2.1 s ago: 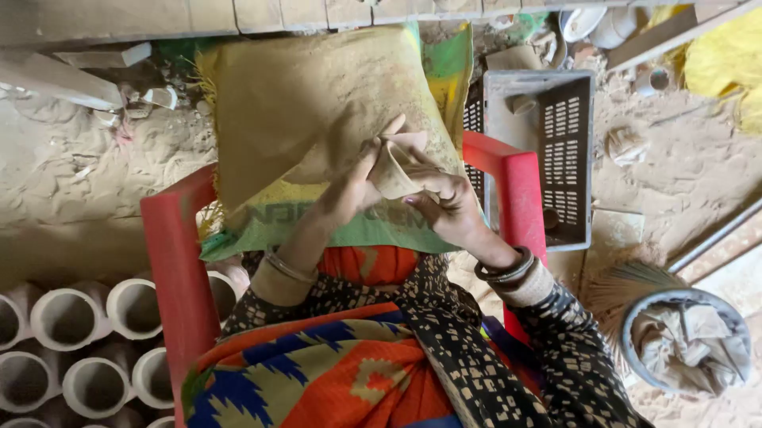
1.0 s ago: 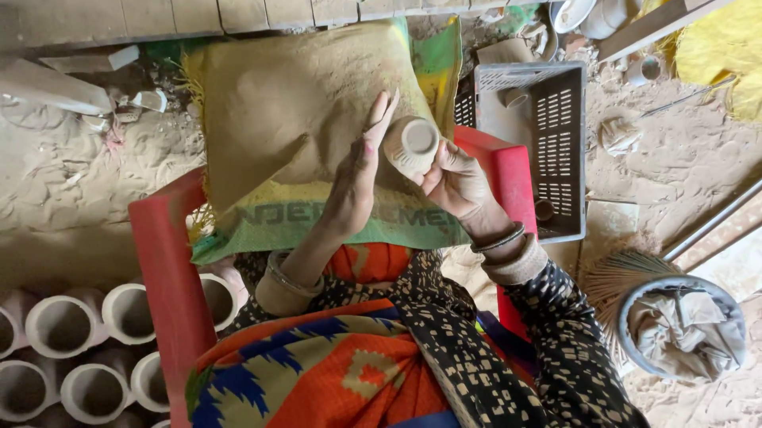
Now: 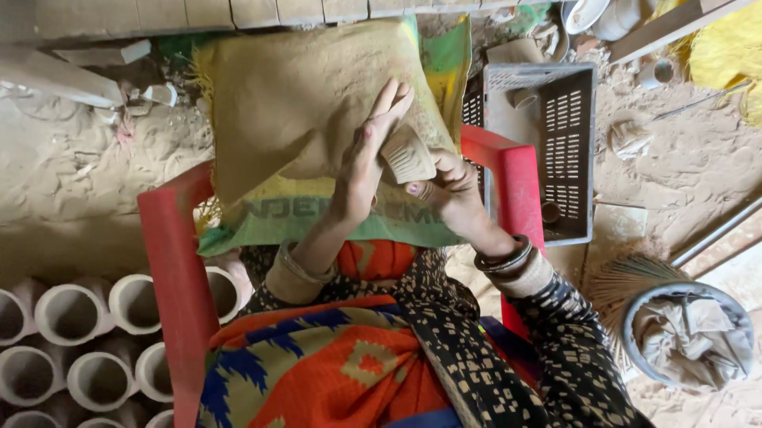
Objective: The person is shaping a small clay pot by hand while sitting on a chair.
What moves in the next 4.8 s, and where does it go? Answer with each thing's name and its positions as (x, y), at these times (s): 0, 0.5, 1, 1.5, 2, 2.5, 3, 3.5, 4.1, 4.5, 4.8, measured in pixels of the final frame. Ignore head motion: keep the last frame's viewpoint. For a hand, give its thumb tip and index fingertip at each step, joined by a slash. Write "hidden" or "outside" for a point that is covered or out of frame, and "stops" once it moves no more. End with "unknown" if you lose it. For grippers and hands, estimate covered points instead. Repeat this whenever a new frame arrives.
small ribbed clay cup: (407, 156) (416, 148) (425, 151) (410, 161) (410, 151) (426, 144) (418, 154) (405, 153) (417, 160) (414, 175) (395, 173)
piece of sandpaper: (387, 133) (394, 124) hidden hidden hidden (387, 147) (383, 112) (373, 128) (383, 124) (384, 122) (411, 144)
left hand: (365, 125)/(401, 90) (370, 159)/(386, 103) (430, 185)/(416, 136) (372, 117)/(373, 78) (369, 177)/(374, 125) (430, 199)/(426, 158) (395, 143)/(396, 118) (352, 161)/(371, 123) (401, 167)/(404, 128) (406, 164)/(403, 130) (365, 146)/(397, 139)
right hand: (408, 187)/(409, 163) (421, 178)/(420, 164) (423, 178)/(422, 170) (410, 186)/(420, 192) (431, 165)/(418, 141) (433, 165)/(431, 151) (425, 167)/(418, 157) (426, 174)/(420, 154) (413, 184)/(410, 169) (409, 198)/(397, 182) (400, 204)/(388, 191)

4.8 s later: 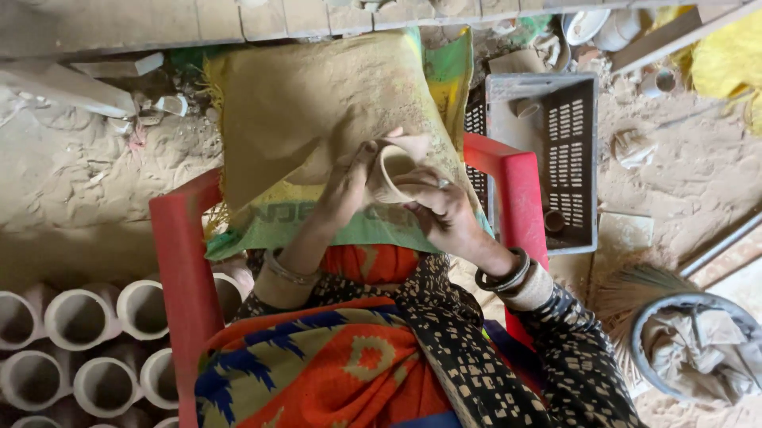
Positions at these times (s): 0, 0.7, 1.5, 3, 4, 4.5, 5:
small ribbed clay cup: (394, 174) (402, 180) (410, 187) (430, 180) (414, 190) (395, 234) (388, 154)
piece of sandpaper: (411, 145) (398, 138) (423, 136) (431, 148) (423, 139) (413, 182) (265, 162)
left hand: (365, 148)/(397, 141) (397, 160)/(409, 133) (386, 145)/(415, 124) (427, 208)/(441, 162) (417, 142)/(436, 135) (399, 152)/(423, 148) (231, 132)/(251, 112)
right hand: (400, 204)/(387, 191) (420, 193)/(415, 190) (405, 209)/(430, 153) (445, 184)/(435, 150) (420, 186)/(414, 160) (396, 239)/(396, 205) (400, 174)/(398, 131)

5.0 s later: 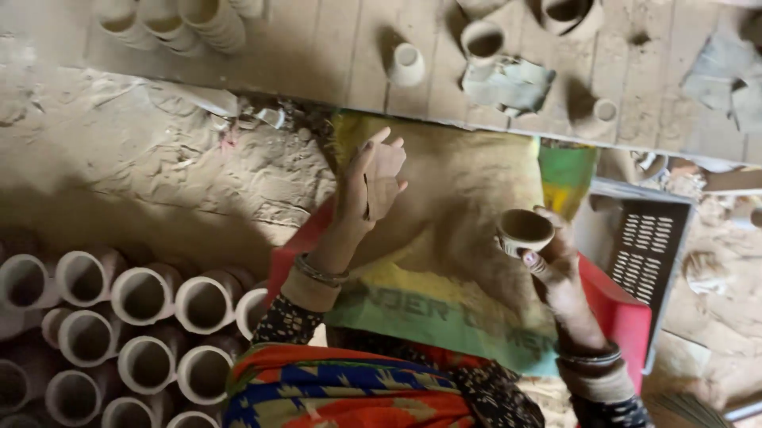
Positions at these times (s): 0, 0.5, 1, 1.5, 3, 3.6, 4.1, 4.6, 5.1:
small ribbed clay cup: (524, 233) (368, 53) (294, 34) (308, 2) stops
small ribbed clay cup: (482, 43) (482, 43) (482, 43) (482, 43) (482, 43) (519, 23) (576, 39) (556, 109) (568, 93)
piece of sandpaper: (383, 181) (386, 177) (365, 174) (343, 140) (416, 130) (418, 125) (413, 133) (410, 138) (412, 143)
left hand: (370, 145)/(388, 129) (373, 146)/(387, 140) (347, 145)/(362, 129) (315, 107)/(331, 97) (398, 90)/(428, 87) (402, 88)/(432, 84) (402, 90)/(427, 93) (401, 95)/(423, 97) (404, 101)/(426, 103)
right hand: (525, 254)/(536, 211) (378, 86)/(377, 64) (309, 56)/(303, 40) (372, 179)/(373, 167) (510, 112)/(505, 104) (506, 56)/(505, 46) (565, 86)/(550, 64) (563, 122)/(544, 108) (563, 118)/(550, 93)

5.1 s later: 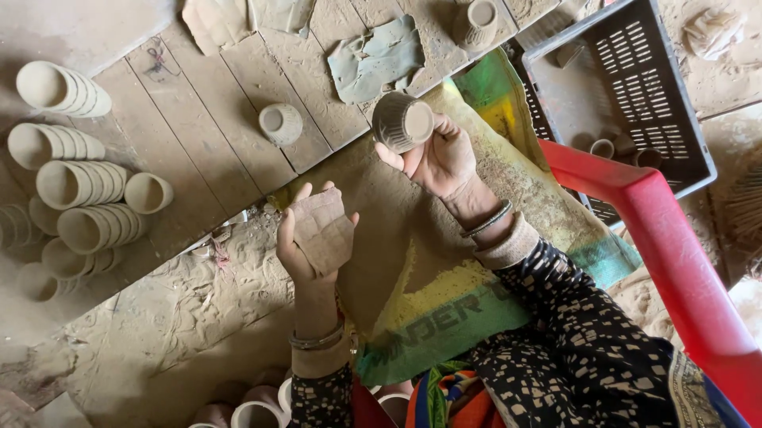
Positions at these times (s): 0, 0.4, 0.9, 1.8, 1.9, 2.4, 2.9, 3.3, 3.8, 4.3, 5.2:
small ribbed clay cup: (402, 121) (346, 203) (352, 196) (352, 196) (352, 197) (355, 197) (358, 201) (383, 193) (439, 214) (470, 245) (509, 237)
piece of sandpaper: (323, 231) (343, 241) (349, 242) (355, 242) (354, 244) (360, 246) (366, 243) (325, 234) (404, 201) (421, 222) (456, 266)
left hand: (284, 212)/(308, 183) (326, 215)/(345, 179) (351, 225)/(336, 176) (344, 220)/(336, 176) (343, 220)/(338, 177) (347, 217)/(343, 177) (334, 207)/(356, 181) (301, 219)/(319, 188) (447, 238)/(422, 197) (446, 217)/(442, 165) (505, 338)/(492, 274)
right hand: (428, 114)/(398, 103) (369, 222)/(358, 213) (378, 231)/(378, 215) (378, 231)/(377, 205) (373, 234)/(375, 206) (379, 218)/(379, 203) (381, 215)/(374, 197) (405, 218)/(393, 199) (445, 251)/(432, 246) (465, 273)/(457, 269) (505, 261)/(502, 250)

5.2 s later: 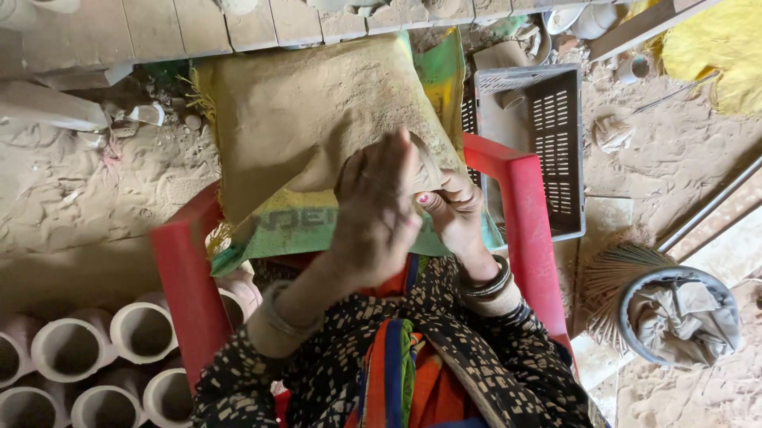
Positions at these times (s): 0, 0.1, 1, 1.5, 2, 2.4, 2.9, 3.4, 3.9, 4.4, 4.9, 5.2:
small ribbed clay cup: (426, 169) (426, 178) (403, 179) (422, 169) (426, 152) (423, 147) (417, 161) (420, 166) (419, 167) (418, 159) (393, 186) (409, 169)
left hand: (401, 202)/(404, 141) (430, 203)/(419, 147) (347, 142)/(389, 105) (389, 200)/(391, 126) (427, 191)/(400, 141) (414, 161)/(391, 108) (329, 171)/(347, 105) (373, 195)/(388, 135) (386, 189)/(389, 133) (414, 185)/(390, 137) (369, 124)/(370, 66) (313, 156)/(339, 96)
right hand: (418, 193)/(418, 180) (418, 192)/(417, 186) (407, 215)/(406, 192) (418, 196)/(418, 178) (420, 184)/(425, 194) (416, 178)/(416, 181) (446, 181)/(427, 150) (435, 190)/(427, 156) (416, 201)/(415, 181) (413, 190)/(410, 182) (387, 214)/(386, 204) (429, 190)/(412, 164)

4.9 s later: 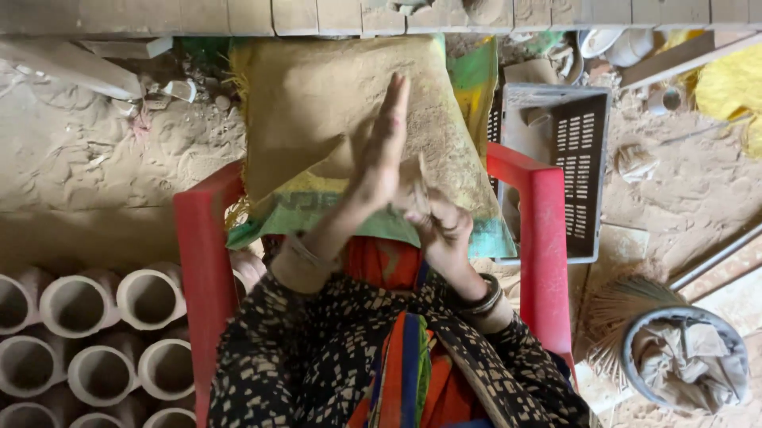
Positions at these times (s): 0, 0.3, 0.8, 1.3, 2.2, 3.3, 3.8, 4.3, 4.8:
small ribbed clay cup: (412, 187) (430, 171) (454, 164) (452, 161) (447, 166) (427, 174) (441, 166) (429, 174) (421, 167)
piece of sandpaper: hidden hidden hidden hidden (396, 155) (401, 145) (386, 163) (377, 147) (396, 141)
left hand: (397, 123)/(402, 70) (344, 146)/(371, 94) (451, 197)/(437, 147) (452, 198)/(436, 155) (438, 197)/(428, 150) (373, 186)/(401, 132) (445, 225)/(433, 169) (426, 189)/(415, 141) (369, 166)/(397, 132)
right hand: (404, 214)/(403, 204) (449, 192)/(433, 166) (453, 190)/(447, 173) (441, 189)/(445, 166) (437, 191)/(439, 181) (431, 203)/(433, 169) (429, 193)/(433, 177) (429, 196)/(427, 205) (416, 203)/(426, 176)

